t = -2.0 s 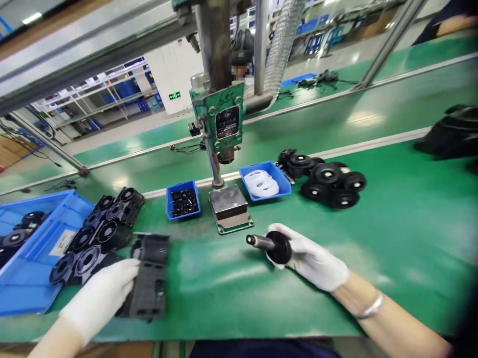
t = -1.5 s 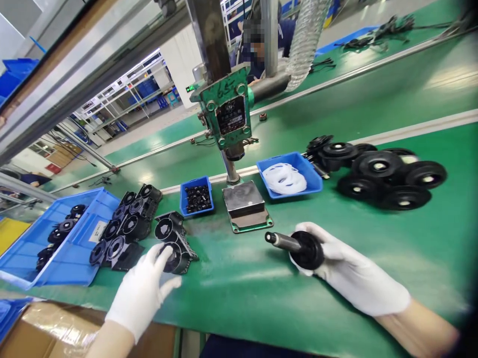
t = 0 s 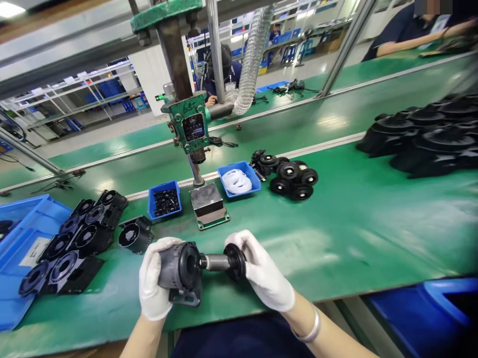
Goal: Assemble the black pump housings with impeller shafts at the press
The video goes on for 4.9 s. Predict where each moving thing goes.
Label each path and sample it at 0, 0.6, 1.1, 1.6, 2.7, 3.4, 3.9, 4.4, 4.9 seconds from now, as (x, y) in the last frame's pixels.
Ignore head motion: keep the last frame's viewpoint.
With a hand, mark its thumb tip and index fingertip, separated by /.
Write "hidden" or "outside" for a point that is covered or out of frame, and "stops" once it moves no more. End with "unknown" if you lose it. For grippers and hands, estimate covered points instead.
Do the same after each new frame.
black impeller with metal shaft: (226, 262) (220, 271) (221, 274) (222, 267) (222, 273) (214, 257) (211, 259) (210, 249) (216, 247)
black pump housing: (180, 271) (185, 273) (197, 276) (199, 276) (202, 281) (214, 267) (213, 269) (212, 257) (218, 254)
left hand: (156, 256)/(168, 248) (178, 281)/(180, 260) (186, 275)/(190, 260) (184, 251)/(191, 248) (198, 289)/(201, 273) (189, 247)/(196, 238) (199, 269)/(204, 247) (221, 271)/(193, 233) (225, 269)/(201, 229)
right hand: (237, 262)/(239, 252) (227, 267)/(227, 255) (224, 293)/(219, 258) (224, 290)/(217, 249) (214, 296)/(209, 256) (217, 265)/(211, 243) (218, 267)/(211, 245) (244, 244)/(235, 225) (250, 190)/(245, 185)

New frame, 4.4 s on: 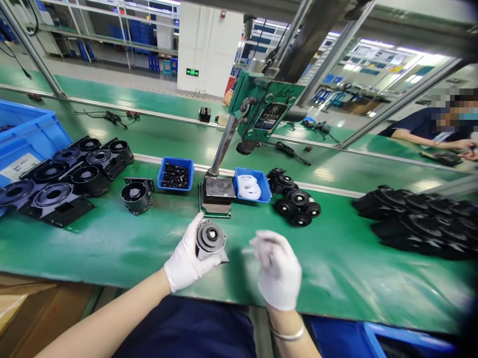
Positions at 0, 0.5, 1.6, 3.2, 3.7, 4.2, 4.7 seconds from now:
white sealing ring: hidden hidden (259, 172) (219, 235) stops
left hand: (222, 258)/(201, 215) (224, 257)/(208, 215) (220, 258)/(210, 217) (206, 239)/(208, 242) (202, 253)/(202, 216) unknown
right hand: (254, 242)/(248, 223) (270, 198)/(265, 192) (264, 172)/(262, 175) (223, 265)/(228, 249) (235, 268)/(246, 270) outside (342, 294)/(344, 289)

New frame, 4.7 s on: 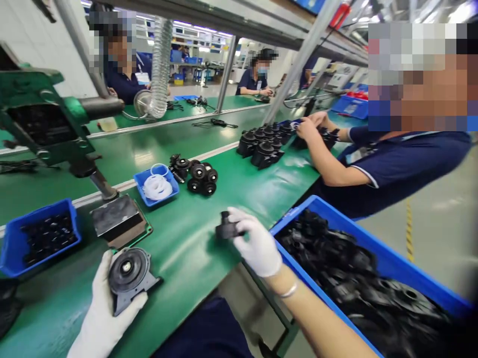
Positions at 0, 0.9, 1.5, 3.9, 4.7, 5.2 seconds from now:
black impeller with metal shaft: (127, 267) (136, 262) hidden hidden hidden hidden
black pump housing: (132, 278) (135, 273) (127, 286) (97, 199) (94, 208) (103, 310)
black pump cover with spout: (228, 230) (177, 245) (129, 264) (101, 186) (97, 194) (113, 285)
press lever with red knob: (81, 45) hidden hidden (153, 92) (167, 89) (98, 52)
left hand: (141, 287)/(107, 255) (148, 296)/(114, 250) (150, 306)/(126, 249) (114, 213)/(96, 180) (109, 225)/(92, 188) (102, 336)/(105, 265)
right hand: (241, 234)/(239, 232) (180, 248)/(172, 233) (131, 269)/(117, 247) unknown

